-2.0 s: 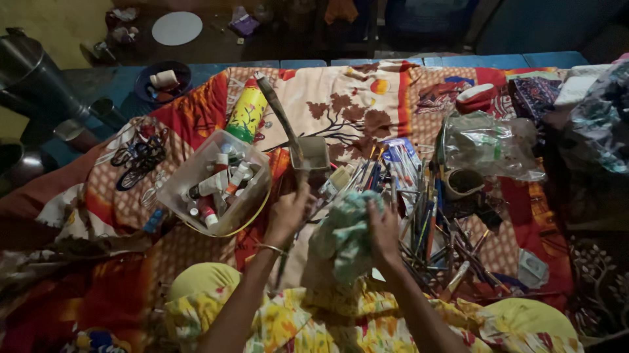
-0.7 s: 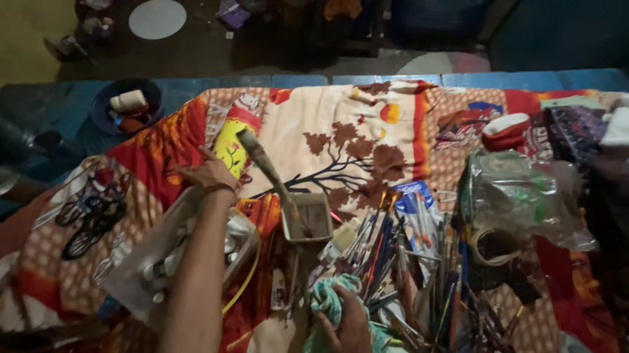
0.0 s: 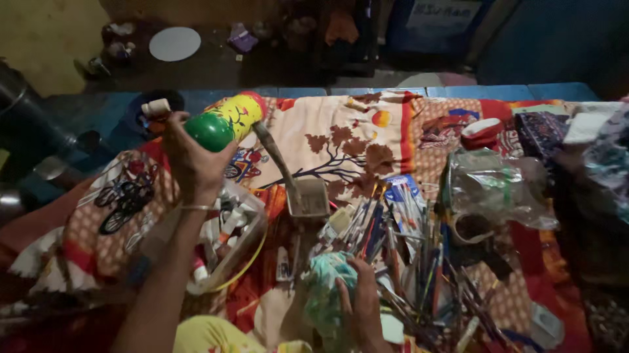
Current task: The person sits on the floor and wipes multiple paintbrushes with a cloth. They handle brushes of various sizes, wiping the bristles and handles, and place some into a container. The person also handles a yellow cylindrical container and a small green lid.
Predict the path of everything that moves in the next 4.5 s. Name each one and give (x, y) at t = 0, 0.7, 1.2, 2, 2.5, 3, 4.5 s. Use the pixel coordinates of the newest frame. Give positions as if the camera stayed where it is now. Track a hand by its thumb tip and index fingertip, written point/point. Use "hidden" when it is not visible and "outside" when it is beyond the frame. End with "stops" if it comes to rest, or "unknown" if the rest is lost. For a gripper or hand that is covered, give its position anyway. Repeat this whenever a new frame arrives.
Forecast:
teal and white cloth: (329, 289) (345, 311) stops
yellow cylindrical container: (239, 113) (344, 311) (346, 281) (330, 283) (328, 269) (287, 244) (277, 239)
green domed lid: (208, 131) (375, 292) (424, 294) (402, 327) (454, 314) (520, 270) (538, 324)
left hand: (236, 141)/(186, 112) (362, 325)/(303, 216) (348, 300)/(365, 255) (330, 300)/(360, 265) (327, 297)/(317, 248) (309, 272)/(314, 261) (267, 264)/(284, 253)
right hand: (342, 279)/(351, 260) (339, 309)/(376, 255) (442, 279)/(422, 255) (408, 289)/(391, 274) (434, 302)/(440, 248) (491, 264)/(519, 262) (440, 249)/(452, 238)

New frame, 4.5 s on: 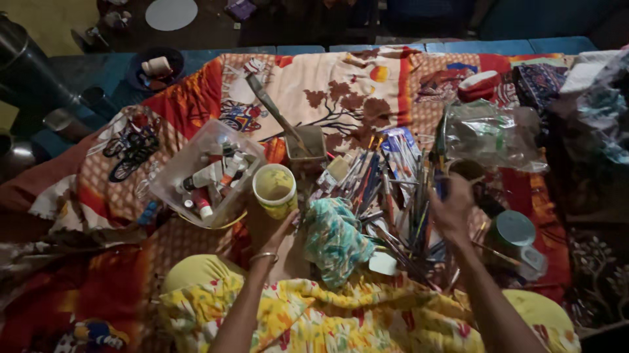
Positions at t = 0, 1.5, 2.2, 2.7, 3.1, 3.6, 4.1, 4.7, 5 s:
yellow cylindrical container: (276, 192) (287, 189) (289, 198) (283, 192) (285, 194) (291, 203) (289, 205) (292, 198) (280, 191)
green domed lid: (511, 232) (511, 232) (511, 232) (488, 199) (472, 177) (270, 153) (270, 161) (308, 136) (304, 157)
large olive-handled paintbrush: (275, 113) (290, 130) (283, 166) (264, 164) (268, 166) hidden hidden (283, 171) (252, 145)
left hand: (268, 214)/(283, 205) (292, 191)/(265, 162) (284, 181)/(274, 154) (272, 169)/(271, 161) (275, 174)/(273, 164) (284, 183)/(279, 168) (280, 184)/(275, 173) (294, 165)/(291, 156) (253, 125)/(254, 124)
right hand: (430, 190)/(441, 179) (293, 117)/(293, 114) (286, 178)/(278, 163) (497, 209)/(525, 191) (455, 179)/(489, 167) (271, 176)/(297, 131) (274, 185)/(287, 134) (320, 140)/(335, 123) (304, 167)/(321, 137)

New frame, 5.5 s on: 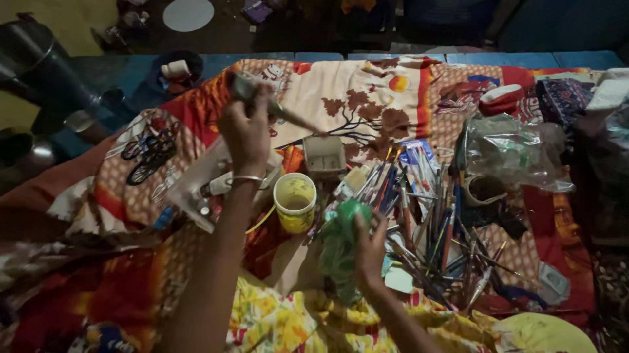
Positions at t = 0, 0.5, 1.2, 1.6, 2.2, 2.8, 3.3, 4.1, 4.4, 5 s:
teal and white cloth: (339, 255) (339, 255) (332, 250) (356, 252) (445, 251) (422, 237) (401, 230) (421, 230) (407, 223) (404, 228)
green domed lid: (353, 217) (316, 240) (293, 283) stops
large olive-handled paintbrush: (275, 109) (302, 113) (289, 111) (299, 115) stops
long dark-handled paintbrush: hidden hidden hidden hidden (329, 238) (412, 211) (402, 228) (387, 236) (388, 237) (380, 243)
left hand: (262, 86)/(263, 108) (308, 101)/(299, 100) (294, 116)/(279, 117) (344, 145)/(340, 136) (324, 217)/(313, 204) (408, 220)/(408, 213) (409, 239)/(409, 242) (399, 235)/(394, 215) (399, 236)/(401, 213) (389, 246)/(391, 221)
right hand: (361, 217)/(371, 209) (306, 255)/(324, 226) (328, 230)/(340, 206) (381, 230)/(383, 227) (516, 236)/(517, 227) (446, 220)/(434, 214) (444, 216)/(437, 212) (476, 197)/(445, 194) (437, 203)/(429, 194) (434, 194)/(421, 204)

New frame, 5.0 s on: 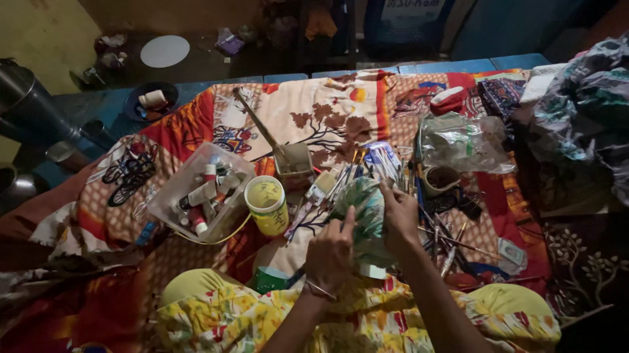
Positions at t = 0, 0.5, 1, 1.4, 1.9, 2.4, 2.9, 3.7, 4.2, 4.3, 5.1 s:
teal and white cloth: (366, 218) (365, 217) (360, 228) (364, 234) (355, 235) (383, 216) (377, 218) (365, 219) (374, 219) stops
long dark-handled paintbrush: (342, 230) (340, 230) (344, 199) (357, 190) (339, 194) (345, 207) (346, 206) (332, 209) (343, 208) (343, 206) (344, 201)
left hand: (349, 231)/(349, 209) (345, 232)/(347, 205) (342, 224)/(347, 194) (348, 195)/(342, 175) (329, 179)/(325, 172) (333, 207)/(333, 215) (330, 203)/(329, 225) (327, 206)/(323, 227) (332, 226)/(329, 218) (331, 223)/(328, 218) (318, 219)/(324, 224)
right hand: (383, 182)/(375, 194) (381, 179)/(379, 177) (364, 191)/(356, 188) (362, 206)/(358, 187) (350, 216)/(349, 201) (369, 215)/(356, 197) (384, 201)/(370, 183) (356, 216)/(337, 201) (377, 195)/(366, 182) (376, 191)/(368, 176) (396, 179)/(401, 165)

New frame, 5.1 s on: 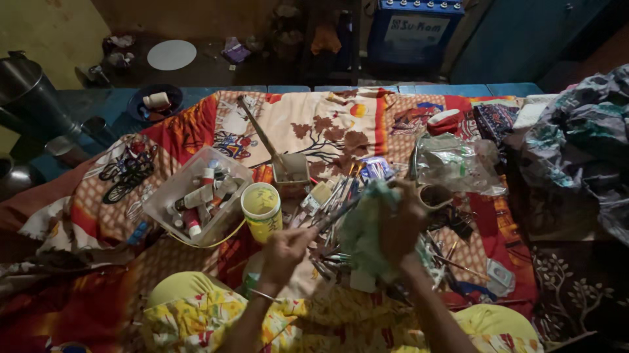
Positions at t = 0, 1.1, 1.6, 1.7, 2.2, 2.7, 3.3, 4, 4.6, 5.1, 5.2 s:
teal and white cloth: (368, 230) (349, 245) (354, 245) (361, 241) (372, 240) (380, 242) (375, 233) (376, 231) (350, 250) (347, 255) (345, 258)
long dark-handled paintbrush: (339, 213) (340, 207) (339, 215) (342, 215) (348, 217) (355, 217) (352, 211) (351, 196) (363, 180) (363, 171) (364, 174)
left hand: (312, 229)/(318, 235) (320, 231)/(321, 234) (315, 237)/(318, 250) (316, 238)/(317, 255) (320, 242)/(322, 241) (326, 251)/(323, 239) (313, 240)/(314, 234) (310, 205)/(310, 202) (339, 209)/(335, 199) (340, 215)/(338, 198) (339, 216)/(336, 198)
right hand: (391, 195)/(397, 182) (359, 213)/(352, 197) (371, 205)/(365, 190) (383, 196)/(379, 181) (390, 195)/(387, 180) (406, 197)/(401, 173) (399, 188)/(395, 177) (400, 185)/(397, 184) (359, 203)/(350, 215) (349, 205)/(344, 207) (349, 208)/(342, 206)

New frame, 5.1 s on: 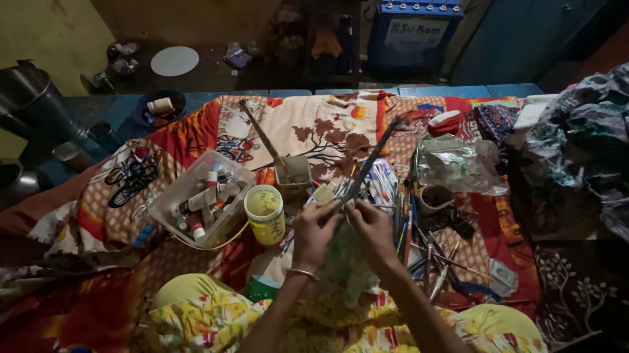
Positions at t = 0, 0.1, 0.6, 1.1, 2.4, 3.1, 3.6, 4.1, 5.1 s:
teal and white cloth: (348, 257) (346, 260) (347, 262) (344, 256) (352, 244) (362, 248) (338, 257) (328, 255) (328, 251)
long dark-handled paintbrush: (363, 174) (364, 176) (373, 179) (362, 166) (357, 198) (312, 187) (275, 134) (276, 150) (281, 150)
left hand: (341, 217)/(338, 200) (339, 218)/(336, 200) (331, 221)/(333, 204) (330, 220)/(328, 214) (308, 225)/(313, 215) (260, 178)/(260, 171) (257, 114)/(251, 109) (275, 126)/(268, 122) (277, 126)/(271, 119)
right hand: (349, 208)/(344, 210) (350, 210)/(343, 208) (341, 217)/(337, 214) (340, 211)/(338, 210) (374, 197)/(369, 192) (378, 196)/(374, 192) (354, 214)/(349, 210) (323, 252)/(320, 235) (312, 251)/(314, 237)

